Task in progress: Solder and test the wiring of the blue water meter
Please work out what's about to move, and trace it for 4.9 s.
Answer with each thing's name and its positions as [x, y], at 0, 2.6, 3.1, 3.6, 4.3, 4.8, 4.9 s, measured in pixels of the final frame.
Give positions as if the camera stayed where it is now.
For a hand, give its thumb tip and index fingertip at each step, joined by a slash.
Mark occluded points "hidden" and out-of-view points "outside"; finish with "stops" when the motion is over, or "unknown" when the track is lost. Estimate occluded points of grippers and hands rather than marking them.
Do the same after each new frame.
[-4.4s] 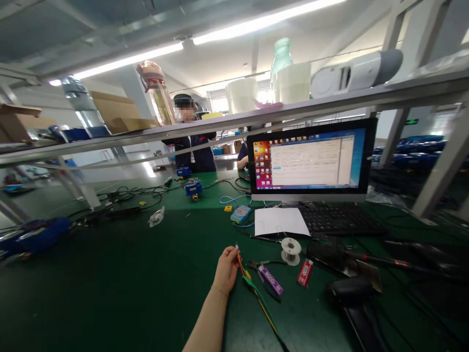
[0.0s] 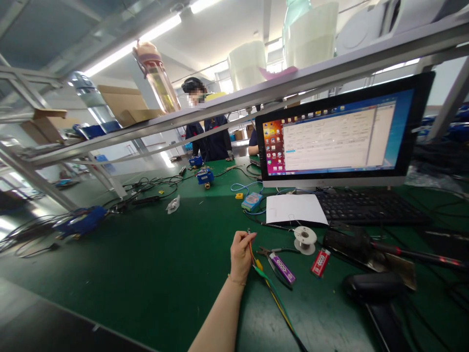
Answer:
test cable with green and yellow clips: [270, 286] [251, 252] [252, 253] [263, 273] [284, 271] [281, 277] [284, 278]
left hand: [252, 239]/[257, 233] [250, 236]/[249, 237] [246, 234]/[247, 235] [243, 232]/[242, 232] [254, 238]/[247, 223] [277, 260]/[273, 248] [282, 265]/[276, 252]

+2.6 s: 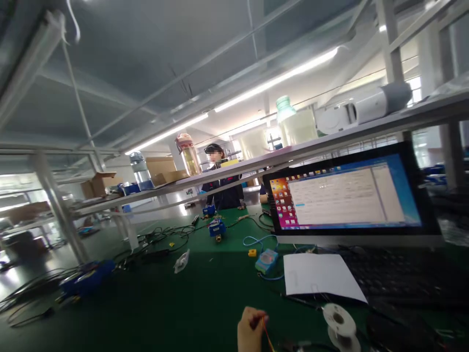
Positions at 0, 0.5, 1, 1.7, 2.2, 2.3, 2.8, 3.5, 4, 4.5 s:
test cable with green and yellow clips: [270, 343] [271, 346] outside outside outside outside outside outside stops
left hand: [267, 315]/[266, 317] [261, 312]/[263, 313] [258, 308]/[257, 308] [272, 319]/[261, 295] outside/[296, 338] outside/[301, 347] outside outside outside outside

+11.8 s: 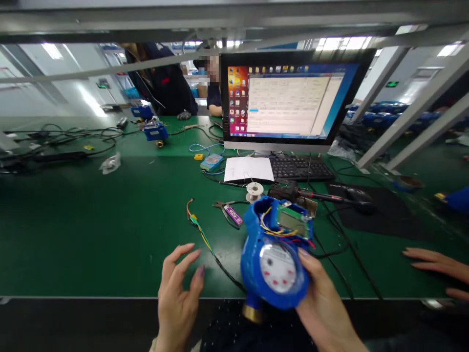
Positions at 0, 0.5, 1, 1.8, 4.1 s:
blue water meter with open circuit board: [277, 252] [242, 237] [240, 227] [244, 224] [242, 224]
black and red soldering iron: [326, 198] [326, 198] [326, 198] [360, 197] [302, 247]
left hand: [201, 268]/[203, 254] [234, 260]/[227, 235] [230, 244]/[229, 217] [245, 240]/[246, 233] [240, 241]/[240, 239]
right hand: [303, 250]/[289, 245] [245, 246]/[248, 232] [306, 255]/[303, 250] [342, 193]/[344, 197] [309, 275]/[309, 253]

